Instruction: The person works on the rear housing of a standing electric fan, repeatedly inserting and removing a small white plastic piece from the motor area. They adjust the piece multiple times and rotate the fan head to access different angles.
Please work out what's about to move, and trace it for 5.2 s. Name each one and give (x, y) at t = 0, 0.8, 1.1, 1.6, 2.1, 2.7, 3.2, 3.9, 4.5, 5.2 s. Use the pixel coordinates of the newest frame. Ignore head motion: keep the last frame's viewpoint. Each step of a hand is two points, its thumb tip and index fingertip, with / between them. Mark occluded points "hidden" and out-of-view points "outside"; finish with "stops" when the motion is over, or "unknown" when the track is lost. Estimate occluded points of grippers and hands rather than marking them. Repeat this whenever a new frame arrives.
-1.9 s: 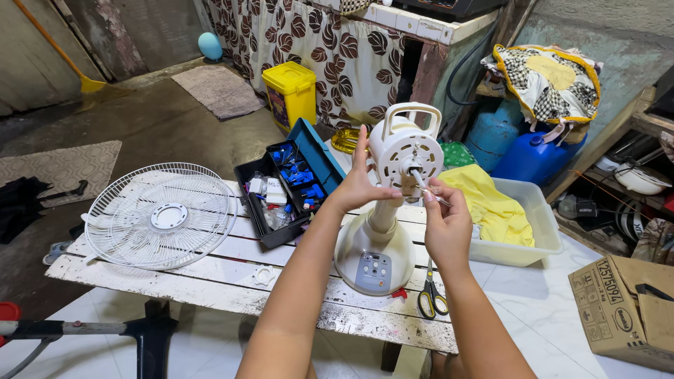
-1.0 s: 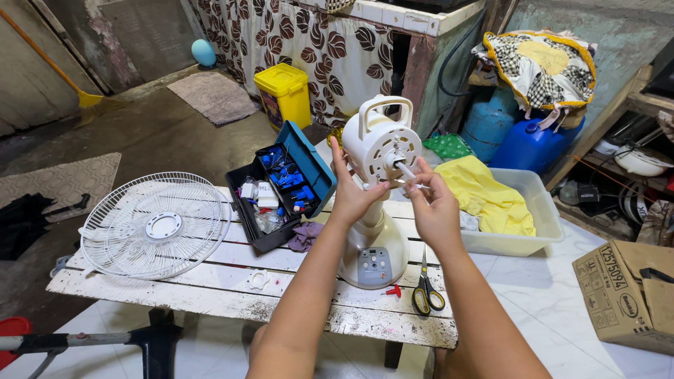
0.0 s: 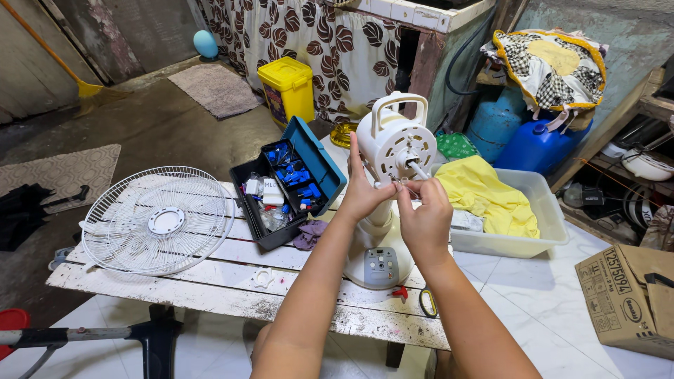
small metal screwdriver bit: (403, 183) (396, 178) (397, 176) (396, 175) (397, 172) (396, 177) (393, 178) (389, 181) (392, 180) (385, 189)
left hand: (397, 186)/(349, 134) (389, 183)/(384, 167) (390, 179)/(392, 169) (388, 181)/(391, 169) (387, 181)/(388, 173) (388, 179)/(390, 171) (386, 179)/(342, 126) (396, 184)/(350, 128) (398, 184)/(357, 126) (400, 182)/(355, 127)
right hand: (399, 186)/(408, 189) (395, 183)/(402, 185) (393, 181)/(401, 183) (393, 185)/(399, 177) (401, 197)/(397, 170) (389, 203)/(401, 172) (407, 194)/(403, 169) (391, 184)/(403, 194) (403, 179)/(396, 183) (391, 194)/(396, 184)

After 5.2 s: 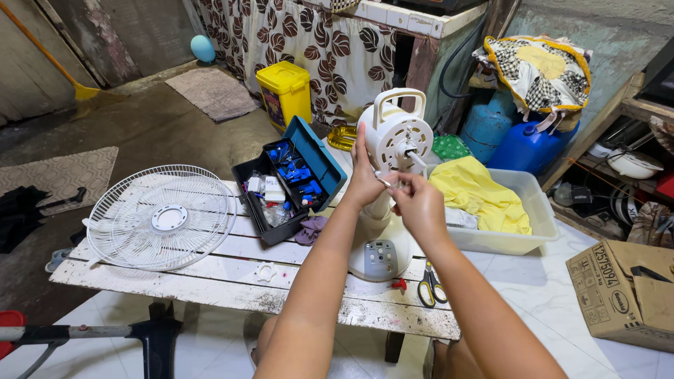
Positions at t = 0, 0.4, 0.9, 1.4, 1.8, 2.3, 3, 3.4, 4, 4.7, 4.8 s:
small metal screwdriver bit: (386, 183) (399, 179) (396, 177) (390, 179) (401, 178) hidden hidden (398, 176) (395, 175) (413, 180) (410, 182)
left hand: (400, 177)/(357, 124) (397, 181)/(356, 129) (398, 183)/(357, 130) (399, 183)/(357, 130) (399, 181)/(358, 129) (394, 181)/(358, 129) (400, 175)/(358, 130) (402, 186)/(357, 131) (390, 179)/(376, 156) (405, 124)/(380, 85) (413, 128)/(397, 101)
right hand: (392, 188)/(397, 179) (404, 181)/(409, 181) (400, 185)/(400, 179) (408, 177)/(398, 179) (404, 183)/(405, 175) (410, 196)/(404, 171) (407, 192)/(401, 170) (405, 175)/(394, 185) (405, 174)/(388, 185) (420, 185)/(423, 185) (417, 189)/(421, 188)

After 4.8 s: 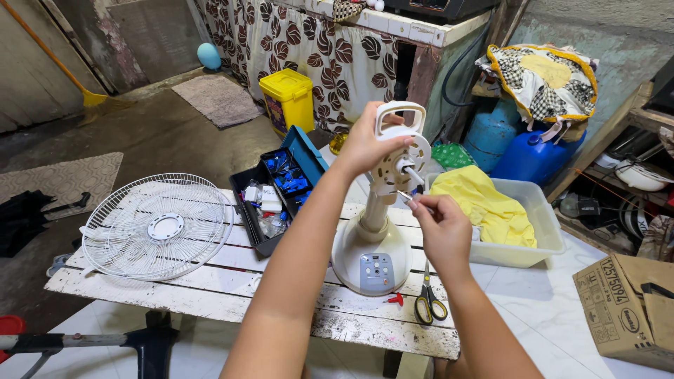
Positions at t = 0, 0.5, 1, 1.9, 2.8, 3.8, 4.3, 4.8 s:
small metal screwdriver bit: (405, 196) (397, 201) (419, 177) (410, 172) (411, 172) (410, 168) stops
left hand: (409, 141)/(392, 112) (405, 154)/(389, 123) (403, 155)/(386, 124) (403, 153)/(387, 124) (405, 179)/(408, 165) (406, 175)/(406, 163) (404, 174)/(405, 164) (391, 164)/(382, 131)
right hand: (413, 204)/(417, 203) (398, 208)/(404, 203) (425, 187)/(432, 185) (414, 182)/(419, 178) (420, 170)/(418, 189) (416, 167)/(416, 176) (415, 189)/(417, 173) (414, 177)/(422, 181)

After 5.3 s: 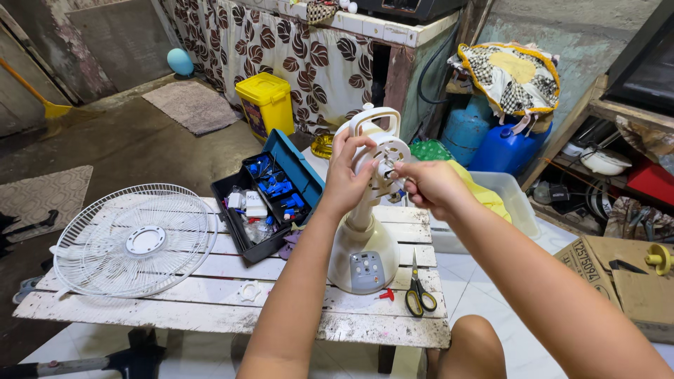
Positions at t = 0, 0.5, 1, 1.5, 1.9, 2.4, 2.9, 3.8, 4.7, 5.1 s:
left hand: (376, 163)/(372, 143) (376, 165)/(372, 146) (377, 167)/(373, 149) (377, 167)/(373, 149) (377, 167)/(373, 148) (377, 167)/(373, 150) (373, 161)/(370, 143) (368, 145)/(368, 134) (341, 124)/(365, 128) (356, 115)/(346, 93)
right hand: (398, 168)/(395, 178) (408, 181)/(407, 168) (399, 158)/(405, 170) (396, 183)/(408, 165) (408, 183)/(412, 178) (398, 165)/(396, 179) (403, 169)/(404, 174) (402, 149)/(404, 149) stops

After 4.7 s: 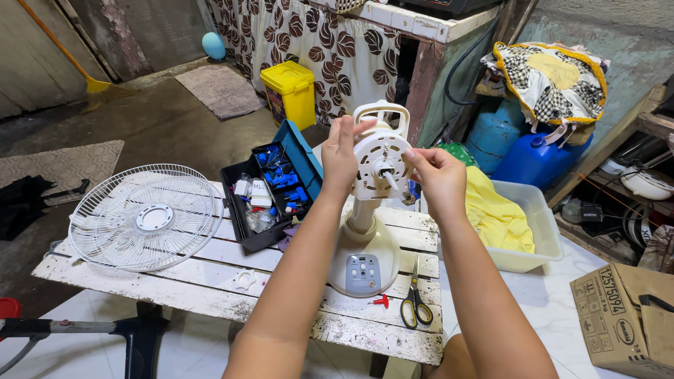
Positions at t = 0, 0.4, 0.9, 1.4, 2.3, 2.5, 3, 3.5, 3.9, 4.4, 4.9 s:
left hand: (347, 120)/(374, 125) (364, 111)/(357, 86) (391, 104)/(384, 99) (390, 103)/(387, 106) (393, 100)/(391, 103) (390, 100)/(389, 99) (368, 109)/(370, 101) (369, 106)/(372, 103) (369, 111)/(374, 106) (367, 110)/(374, 115) (375, 108)/(381, 119)
right hand: (411, 152)/(410, 154) (415, 153)/(416, 153) (387, 177)/(394, 158) (397, 179)/(408, 155) (404, 181)/(405, 154) (416, 159)/(418, 145) (412, 151)/(411, 147) (412, 154)/(411, 153) (408, 167)/(416, 164) (423, 154)/(420, 155) (402, 141)/(397, 136)

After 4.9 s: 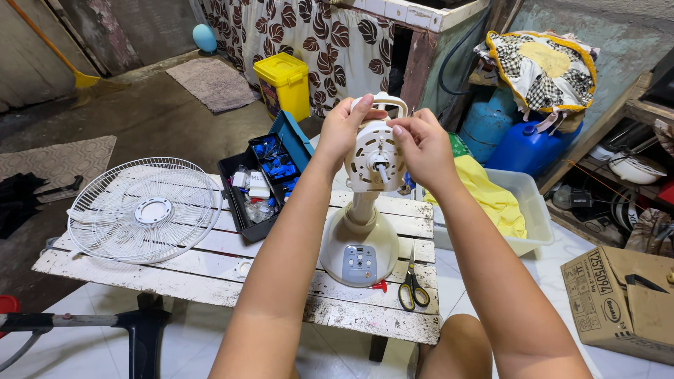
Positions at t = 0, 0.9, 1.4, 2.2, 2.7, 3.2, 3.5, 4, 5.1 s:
small metal screwdriver bit: hidden (417, 137) (408, 144) (394, 139) (411, 148) (416, 149) (414, 147) (395, 153) (386, 134)
left hand: (368, 97)/(374, 109) (371, 94)/(373, 111) (371, 92)/(373, 109) (369, 92)/(373, 110) (369, 96)/(374, 109) (370, 96)/(374, 111) (370, 95)/(373, 110) (369, 95)/(373, 111) (364, 82)/(366, 99)
right hand: (395, 129)/(390, 125) (423, 137)/(423, 128) (414, 148)/(407, 141) (399, 153)/(398, 143) (400, 150)/(405, 148) (403, 153)/(411, 145) (415, 145)/(417, 143) (398, 154)/(403, 154) (390, 135)/(393, 144)

